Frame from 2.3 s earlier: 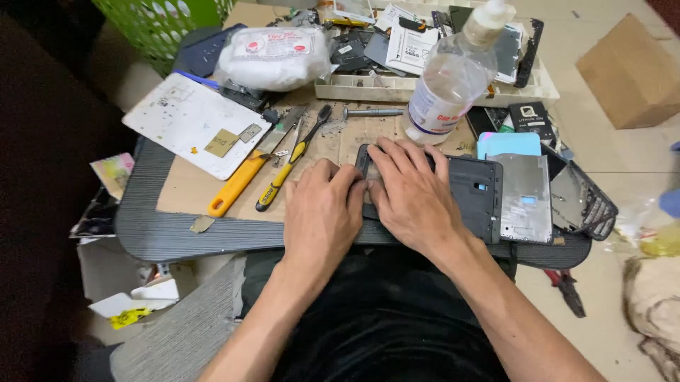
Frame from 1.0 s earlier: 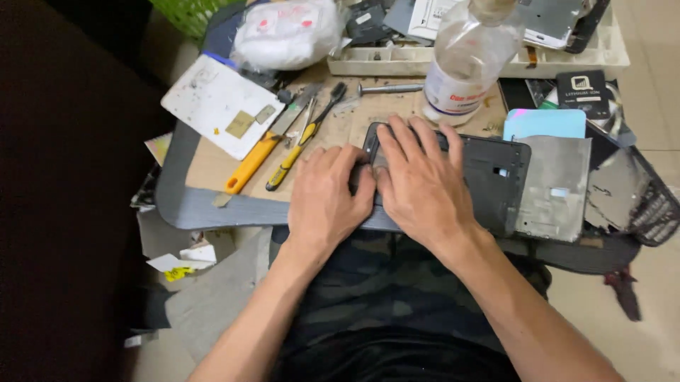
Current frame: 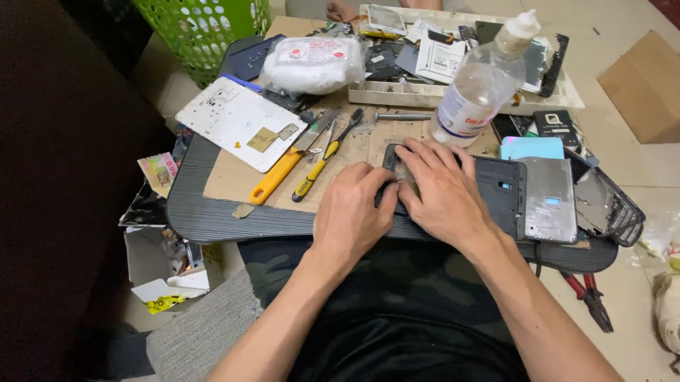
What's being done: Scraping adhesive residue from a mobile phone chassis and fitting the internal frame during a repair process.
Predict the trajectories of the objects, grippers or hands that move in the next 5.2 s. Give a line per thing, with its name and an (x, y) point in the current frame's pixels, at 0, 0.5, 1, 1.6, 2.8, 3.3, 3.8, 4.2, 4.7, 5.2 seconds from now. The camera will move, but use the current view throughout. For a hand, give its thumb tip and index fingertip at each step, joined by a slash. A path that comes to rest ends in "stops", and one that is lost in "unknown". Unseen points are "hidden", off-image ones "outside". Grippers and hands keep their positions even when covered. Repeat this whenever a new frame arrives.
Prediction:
left hand: (394, 188)/(392, 179) (387, 198)/(386, 197) (386, 196)/(383, 194) (391, 205)/(391, 194) (401, 220)/(386, 194) (403, 205)/(389, 177) (403, 207)/(388, 178) (403, 212)/(387, 183) (406, 216)/(386, 190) (392, 218)/(383, 182)

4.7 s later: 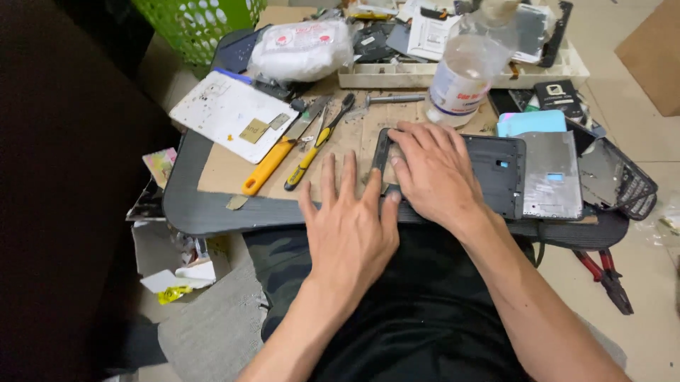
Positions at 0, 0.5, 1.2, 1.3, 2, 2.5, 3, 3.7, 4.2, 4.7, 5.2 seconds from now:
small metal scraper blade: hidden (386, 187) (384, 175) (385, 171) (387, 171) (381, 180) (387, 171) (381, 178) (384, 173) (379, 164) (378, 164)
left hand: (397, 198)/(377, 174) (384, 202)/(374, 165) (374, 169)/(364, 176) (376, 164)/(366, 170) (377, 166)/(368, 171) (377, 156)/(365, 175) (379, 168)/(367, 175) (377, 174)/(369, 176) (378, 168)/(370, 170) (375, 162)/(362, 166) (375, 160)/(363, 169)
right hand: (396, 161)/(391, 136) (396, 161)/(389, 135) (395, 159)/(389, 135) (395, 160)/(390, 136) (396, 160)/(390, 135) (397, 158)/(390, 137) (396, 159)/(391, 136) (395, 158)/(390, 137) (394, 155)/(388, 134) (406, 134)/(405, 126) (440, 96)/(496, 70)

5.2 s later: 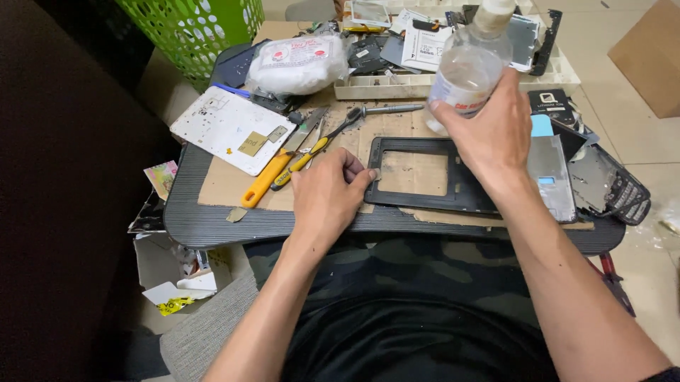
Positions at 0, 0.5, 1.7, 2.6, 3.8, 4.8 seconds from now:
black phone chassis frame: (443, 175) (447, 178) (393, 145) (393, 157) stops
clear plastic alcohol bottle: (469, 72) (499, 71) (492, 77) stops
small metal scraper blade: (375, 174) (376, 175) (333, 179) (337, 186) (341, 196) (345, 191)
left hand: (372, 171)/(360, 180) (373, 171)/(361, 179) (327, 174)/(320, 179) (332, 185)/(326, 186) (334, 191)/(329, 196) (341, 189)/(331, 192)
right hand: (434, 107)/(489, 81) (461, 105)/(525, 78) (348, 134)/(344, 112) (352, 140)/(355, 130) stops

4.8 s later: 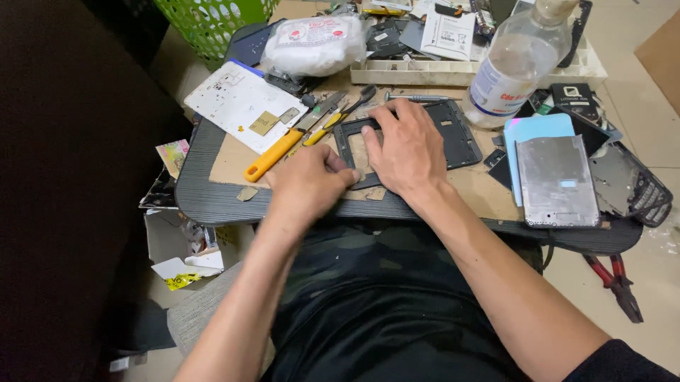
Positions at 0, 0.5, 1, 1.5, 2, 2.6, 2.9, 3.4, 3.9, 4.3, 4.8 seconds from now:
left hand: (355, 173)/(344, 176) (354, 183)/(348, 180) (362, 182)/(358, 182) (348, 167)/(341, 171) (352, 168)/(344, 170) (353, 166)/(345, 168) (350, 165)/(344, 167) (341, 142)/(340, 135) (339, 144)/(341, 137) (352, 153)/(344, 140) (360, 175)/(347, 152)

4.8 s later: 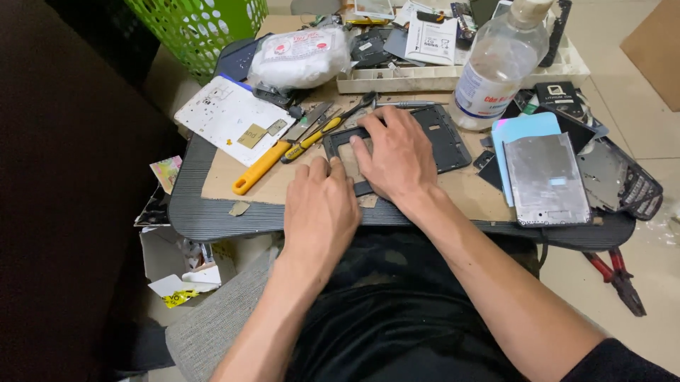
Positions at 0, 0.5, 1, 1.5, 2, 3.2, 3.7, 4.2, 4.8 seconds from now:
left hand: (349, 184)/(335, 161) (327, 164)/(323, 149) (340, 159)/(344, 161) (328, 176)/(328, 154) (333, 186)/(325, 151) (363, 200)/(325, 152) (363, 200)/(327, 152) (357, 194)/(324, 149) (352, 176)/(322, 166)
right hand: (355, 137)/(360, 125) (357, 131)/(357, 129) (344, 147)/(339, 146) (349, 146)/(350, 153) (335, 150)/(343, 154) (327, 145)/(340, 151) (329, 147)/(340, 154) (332, 154)/(342, 160) (336, 140)/(344, 155)

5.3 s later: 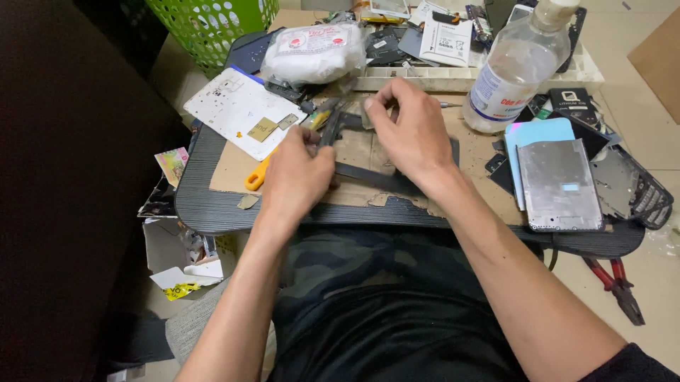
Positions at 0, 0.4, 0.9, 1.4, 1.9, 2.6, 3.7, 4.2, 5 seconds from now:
black phone chassis frame: (388, 154) (366, 193) (396, 196) (396, 201) (389, 200) (397, 209) stops
small metal scraper blade: (368, 115) (405, 117) hidden hidden hidden hidden hidden hidden hidden
left hand: (327, 152)/(319, 142) (359, 125)/(367, 104) (392, 141)/(393, 118) (406, 158)/(415, 142) (407, 137)/(410, 129) (406, 136)/(407, 132) (416, 136)/(411, 132) (405, 139)/(396, 131) (419, 139)/(414, 136)
right hand: (374, 104)/(376, 110) (418, 113)/(415, 110) (412, 127)/(412, 123) (427, 148)/(431, 131) (433, 146)/(430, 131) (410, 151)/(430, 148) (409, 154)/(429, 148) stops

